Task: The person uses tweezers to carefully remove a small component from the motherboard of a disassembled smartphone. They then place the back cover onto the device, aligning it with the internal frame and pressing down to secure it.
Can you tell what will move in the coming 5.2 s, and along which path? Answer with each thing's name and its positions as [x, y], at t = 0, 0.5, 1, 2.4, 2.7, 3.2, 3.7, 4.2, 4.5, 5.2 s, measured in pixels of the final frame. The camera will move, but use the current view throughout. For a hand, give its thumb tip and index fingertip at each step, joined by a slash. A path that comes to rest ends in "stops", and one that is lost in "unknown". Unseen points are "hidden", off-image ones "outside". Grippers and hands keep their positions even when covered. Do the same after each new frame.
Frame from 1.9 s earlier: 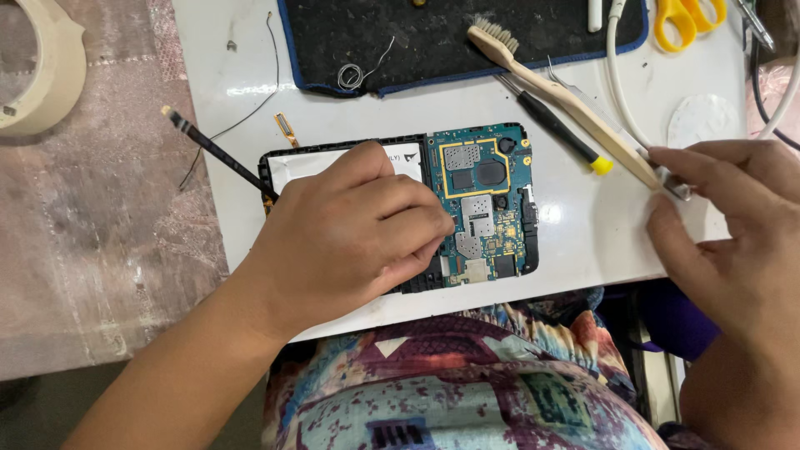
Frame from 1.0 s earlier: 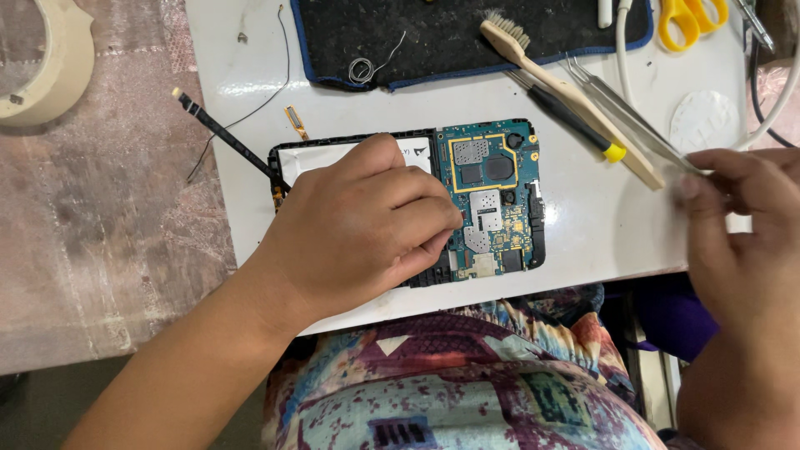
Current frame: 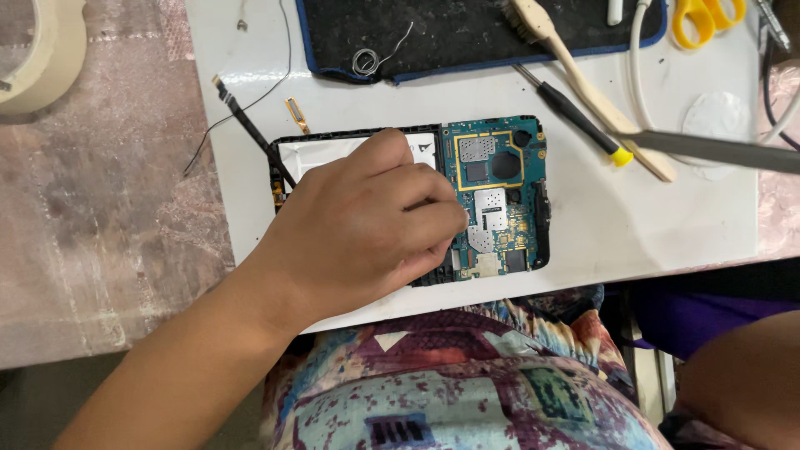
curved metal tweezers: [725, 151] [690, 226] [550, 323] [510, 332] [511, 333] [514, 331] [519, 330] [572, 313] [613, 296] [615, 288]
left hand: [444, 243]/[445, 228] [444, 242]/[434, 233] [447, 240]/[450, 220] [446, 236]/[458, 213] [450, 240]/[448, 217] [447, 243]/[446, 211] [445, 235]/[435, 213] [449, 231]/[441, 208] [452, 236]/[452, 217] [455, 243]/[454, 223]
right hand: [748, 184]/[744, 181] [717, 223]/[699, 199] [560, 328]/[567, 284] [497, 333]/[514, 352] [496, 333]/[516, 357] [494, 340]/[520, 349] [506, 342]/[528, 355] [549, 320]/[577, 313] [603, 300]/[607, 284] [629, 303]/[632, 287]

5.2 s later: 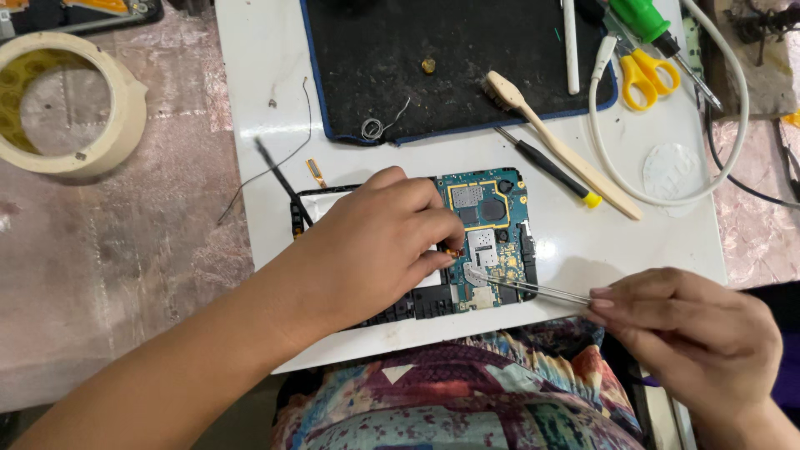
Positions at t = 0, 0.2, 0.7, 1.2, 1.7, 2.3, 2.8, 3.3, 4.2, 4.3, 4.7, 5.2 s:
curved metal tweezers: [594, 302] [590, 291] [574, 308] [567, 304] [561, 302] [556, 305] [553, 301] [549, 301] stops
small orange flex cable connector: [451, 252] [458, 254] [463, 249] [461, 248] [461, 248] [461, 251] [461, 249] [468, 252] hidden hidden hidden hidden
left hand: [450, 264]/[449, 248] [455, 268]/[456, 250] [459, 269]/[461, 245] [458, 270]/[462, 245] [455, 269]/[460, 245] [453, 274]/[459, 247] [455, 271]/[465, 243] [449, 273]/[457, 255] [433, 273]/[453, 263] [431, 273]/[451, 263] [432, 274]/[455, 264] [437, 272]/[447, 265]
right hand: [608, 317]/[607, 301] [616, 329]/[575, 286] [575, 328]/[548, 292] [576, 324]/[543, 290] [571, 321]/[533, 290] [568, 324]/[529, 292] [571, 321]/[527, 287] [561, 317]/[523, 285] [556, 314]/[517, 284] [556, 313]/[515, 283] [559, 316]/[517, 281] [551, 315]/[515, 284]

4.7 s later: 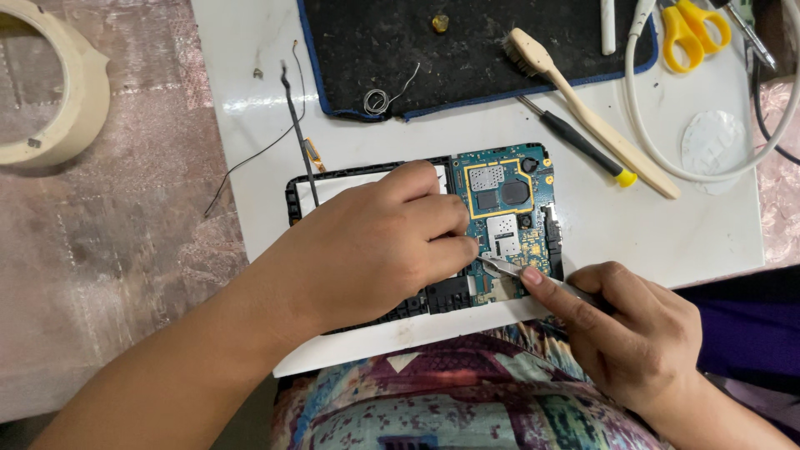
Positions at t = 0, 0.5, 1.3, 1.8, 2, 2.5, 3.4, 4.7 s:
left hand: [439, 264]/[464, 253] [445, 262]/[457, 254] [445, 250]/[458, 245] [444, 244]/[455, 240] [442, 246]/[456, 242] [440, 245]/[451, 244] [441, 245]/[454, 246] [456, 267]/[449, 246]
right hand: [573, 304]/[531, 269] [565, 303]/[529, 272] [559, 301]/[528, 270] [561, 299]/[532, 270] [563, 302]/[534, 271] [573, 306]/[543, 275] [573, 311]/[535, 281] [592, 294]/[557, 260]

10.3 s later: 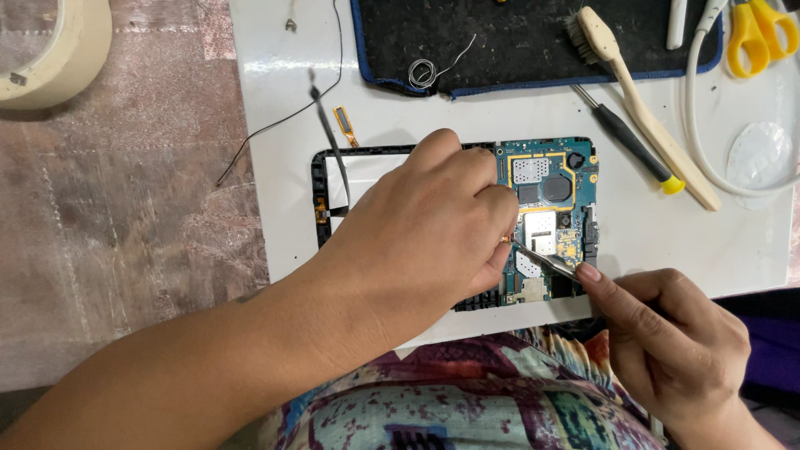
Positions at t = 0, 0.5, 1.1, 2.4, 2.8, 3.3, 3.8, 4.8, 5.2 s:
curved metal tweezers: [601, 285] [607, 285] [609, 283] [625, 277] [616, 280] [612, 278] [612, 278] [620, 275] [622, 272]
left hand: [497, 253]/[479, 233] [500, 256]/[486, 231] [484, 240]/[487, 242] [505, 248]/[500, 237] [496, 250]/[508, 242] [496, 254]/[507, 243] stops
right hand: [615, 294]/[589, 267] [614, 295]/[596, 266] [618, 291]/[596, 263] [634, 288]/[617, 252] [623, 290]/[608, 258] [637, 298]/[603, 261] [635, 297]/[603, 263] [647, 297]/[603, 262] [625, 292]/[599, 263]

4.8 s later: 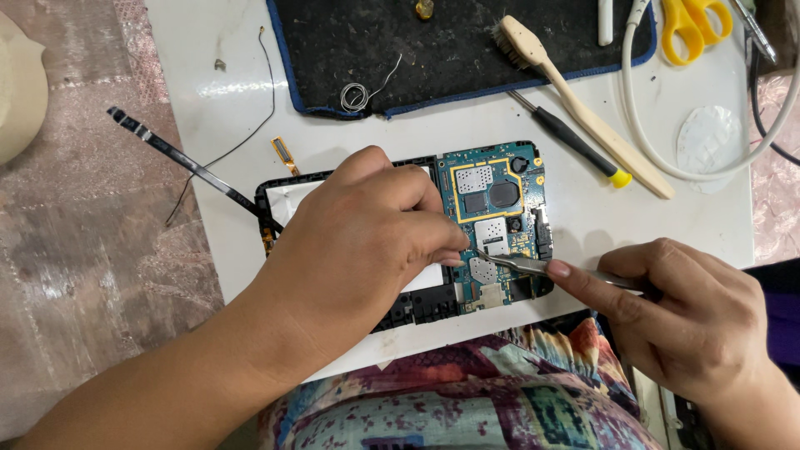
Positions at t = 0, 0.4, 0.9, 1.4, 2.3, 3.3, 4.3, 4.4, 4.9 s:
curved metal tweezers: [581, 273] [582, 270] [582, 267] [581, 256] [584, 277] [585, 268] [579, 259] stops
left hand: [446, 266]/[460, 252] [445, 269]/[459, 252] [445, 270]/[459, 256] [447, 270]/[457, 253] [456, 268]/[458, 251] [414, 288]/[433, 261] [391, 284]/[390, 280] [403, 286]/[399, 283] [411, 284]/[397, 281]
right hand: [613, 292]/[560, 262] [589, 289]/[555, 263] [579, 287]/[556, 260] [597, 277]/[555, 259] [572, 309]/[547, 274] [580, 281]/[558, 264] [598, 263]/[565, 242] [610, 262]/[567, 236] [593, 255]/[563, 239]

